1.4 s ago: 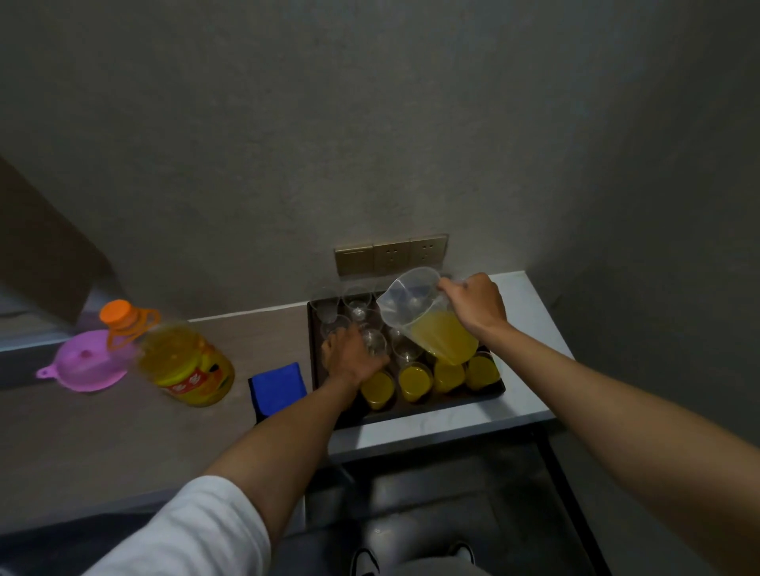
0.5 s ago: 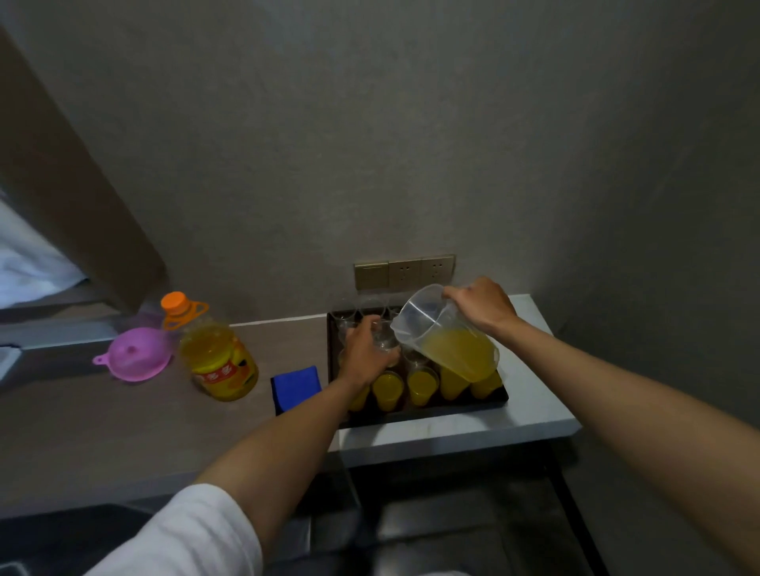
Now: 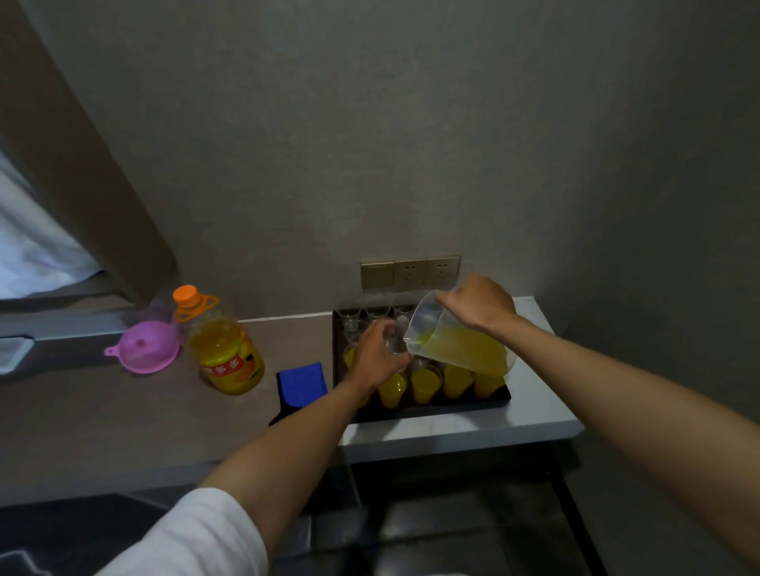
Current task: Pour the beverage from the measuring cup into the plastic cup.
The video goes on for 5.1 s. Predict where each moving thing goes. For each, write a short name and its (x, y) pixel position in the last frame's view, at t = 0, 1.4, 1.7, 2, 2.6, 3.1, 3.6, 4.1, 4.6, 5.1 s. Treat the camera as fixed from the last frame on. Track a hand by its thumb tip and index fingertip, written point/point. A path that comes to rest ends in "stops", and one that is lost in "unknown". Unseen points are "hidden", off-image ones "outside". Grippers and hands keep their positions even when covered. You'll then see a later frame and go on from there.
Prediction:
clear measuring cup: (457, 338) (451, 335) (450, 335) (451, 336) (451, 336) (451, 334) (443, 321) (451, 311) stops
left hand: (412, 357)/(397, 325) (407, 358)/(392, 327) (406, 361)/(390, 328) (406, 362)/(389, 328) (410, 366)/(392, 333) (412, 365)/(394, 330) (407, 358)/(387, 325) (406, 352)/(388, 323) (404, 357)/(388, 330) (405, 363)/(387, 339)
right hand: (436, 293)/(455, 314) (422, 293)/(443, 311) (420, 292)/(442, 311) (419, 292)/(442, 312) (417, 294)/(440, 312) (421, 292)/(444, 311) (432, 277)/(451, 303) (449, 269)/(460, 296) (453, 270)/(464, 293) (454, 274)/(464, 297)

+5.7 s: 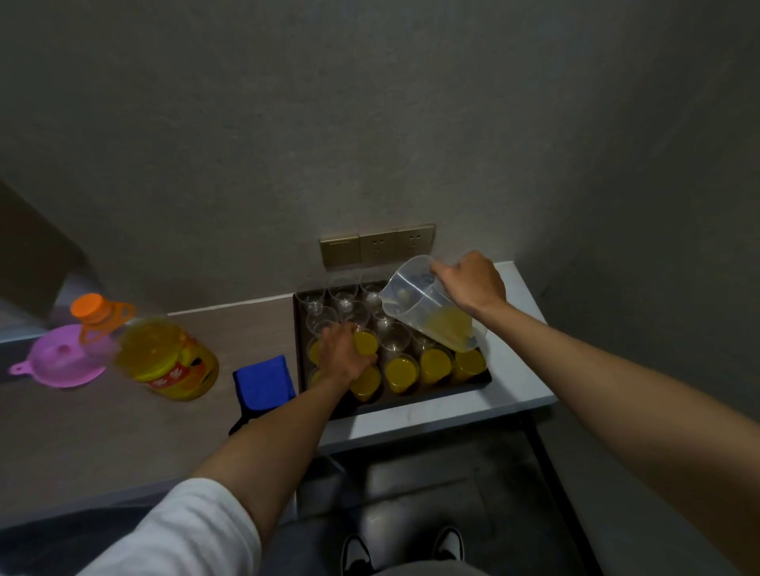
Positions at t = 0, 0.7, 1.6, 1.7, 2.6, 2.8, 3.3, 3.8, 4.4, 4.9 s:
clear measuring cup: (430, 304) (428, 303) (442, 304) (446, 305) (455, 313) (461, 315) (477, 320) (485, 332) (483, 331) (471, 327)
clear plastic cup: (394, 338) (394, 338) (394, 338) (394, 338) (397, 322) (399, 316) (400, 318) (410, 329) (414, 337) (412, 339)
left hand: (379, 357)/(358, 332) (378, 354)/(360, 330) (410, 342)/(383, 317) (412, 346)/(384, 316) (420, 332)/(400, 310) (417, 330)/(403, 311) (421, 342)/(402, 305) (427, 354)/(408, 314) (433, 359)/(410, 317) (428, 361)/(406, 322)
right hand: (430, 262)/(444, 286) (429, 263)/(443, 288) (450, 263)/(464, 288) (454, 265)/(468, 290) (461, 269)/(480, 293) (461, 268)/(480, 291) (455, 266)/(478, 292) (454, 282)/(486, 308) (434, 283)/(472, 299) (426, 284)/(462, 295)

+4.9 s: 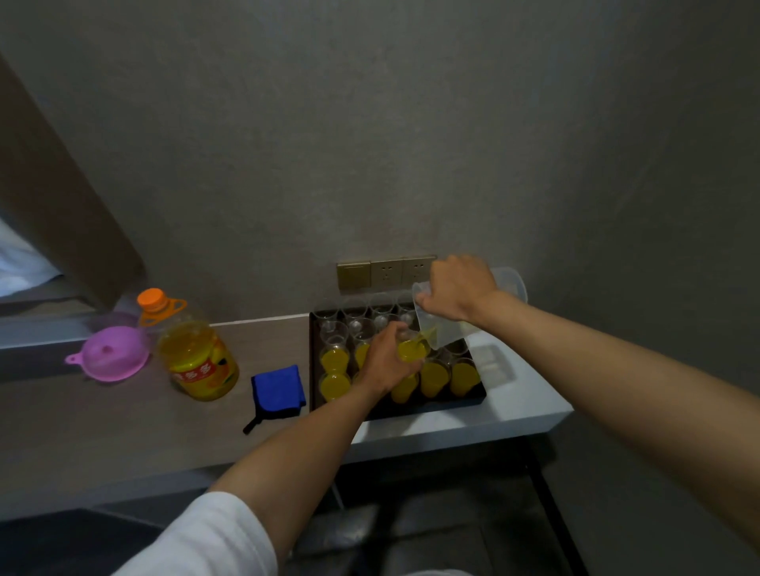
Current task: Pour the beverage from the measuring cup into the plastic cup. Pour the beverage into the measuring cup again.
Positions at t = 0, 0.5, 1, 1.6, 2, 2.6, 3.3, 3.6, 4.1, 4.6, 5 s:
clear measuring cup: (457, 321) (457, 319) (457, 319) (458, 305) (455, 302) (453, 303) (453, 307) (450, 305) (420, 297) (334, 300) (264, 306)
left hand: (424, 361)/(406, 328) (428, 356)/(410, 322) (424, 353)/(409, 322) (419, 340)/(404, 313) (416, 349)/(401, 327) (413, 356)/(392, 332) (413, 359)/(387, 327) (416, 360)/(386, 325) (410, 338)/(403, 316) (349, 327)/(333, 308) (290, 329)/(260, 311)
right hand: (421, 286)/(450, 293) (421, 288)/(448, 294) (421, 286)/(451, 296) (450, 268)/(468, 291) (454, 270)/(469, 291) (455, 276)/(471, 294) (457, 279)/(472, 299) (454, 280)/(469, 298) (424, 272)/(435, 292) (342, 274)/(352, 302) (285, 289)/(287, 315)

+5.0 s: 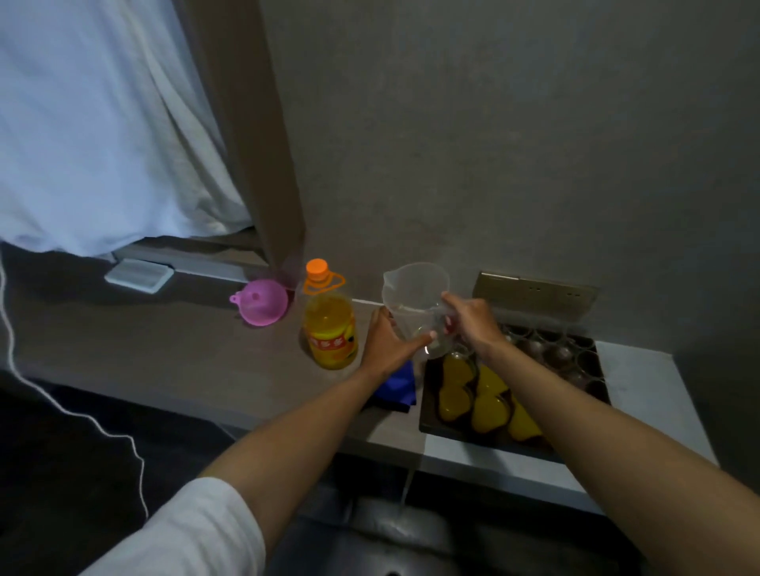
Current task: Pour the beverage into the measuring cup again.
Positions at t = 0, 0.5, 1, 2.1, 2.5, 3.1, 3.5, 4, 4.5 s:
clear measuring cup: (420, 306) (399, 303) (396, 309) (392, 315) stops
orange drink bottle: (328, 321) (328, 321) (328, 321) (328, 321) (328, 321) (328, 323) (330, 327) (332, 334) (332, 338)
orange bottle cap: (317, 268) (317, 268) (317, 268) (317, 268) (317, 268) (320, 266) (320, 270) (328, 273) (336, 285)
left hand: (436, 335)/(407, 306) (411, 327)/(378, 298) (402, 333)/(375, 313) (389, 293)/(374, 275) (356, 267)/(368, 240) (315, 276)/(317, 269) (323, 274)/(313, 261) (329, 266)/(307, 269) (346, 282)/(322, 284)
right hand: (445, 295)/(440, 321) (420, 301)/(423, 300) (413, 305)/(411, 297) (381, 300)/(375, 272) (354, 281)/(347, 277) (313, 317)/(335, 276) (308, 318)/(339, 280) (305, 319)/(343, 287) (311, 316)/(347, 301)

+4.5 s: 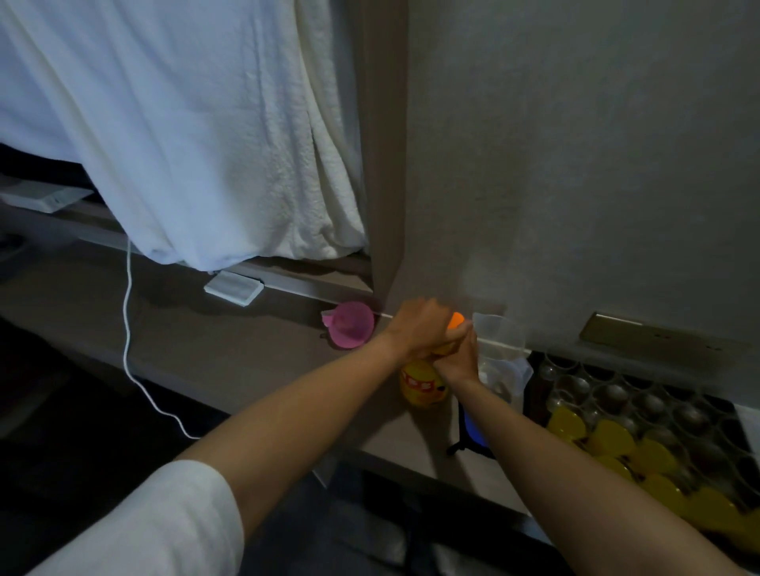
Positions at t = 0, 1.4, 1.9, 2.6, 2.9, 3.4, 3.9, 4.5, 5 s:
orange drink bottle: (425, 371) (460, 350) (485, 334) (523, 342) (576, 333) (619, 358) (616, 381) (612, 387) (615, 389)
orange bottle cap: (455, 321) (494, 233) (530, 207) (564, 188) (594, 165) (596, 228) (570, 273) (552, 290) (544, 297)
left hand: (470, 319)/(438, 318) (514, 220)/(487, 242) (550, 195)/(522, 229) (585, 173)/(551, 204) (613, 149)/(578, 197) (604, 206)/(598, 250) (573, 257)/(572, 285) (554, 274)/(551, 296) (544, 281)/(545, 301)
right hand: (418, 350)/(451, 335) (426, 392)/(501, 340) (440, 375)/(519, 338) (488, 377)/(551, 333) (544, 371)/(601, 318) (605, 399)/(633, 327) (608, 422)/(623, 347) stops

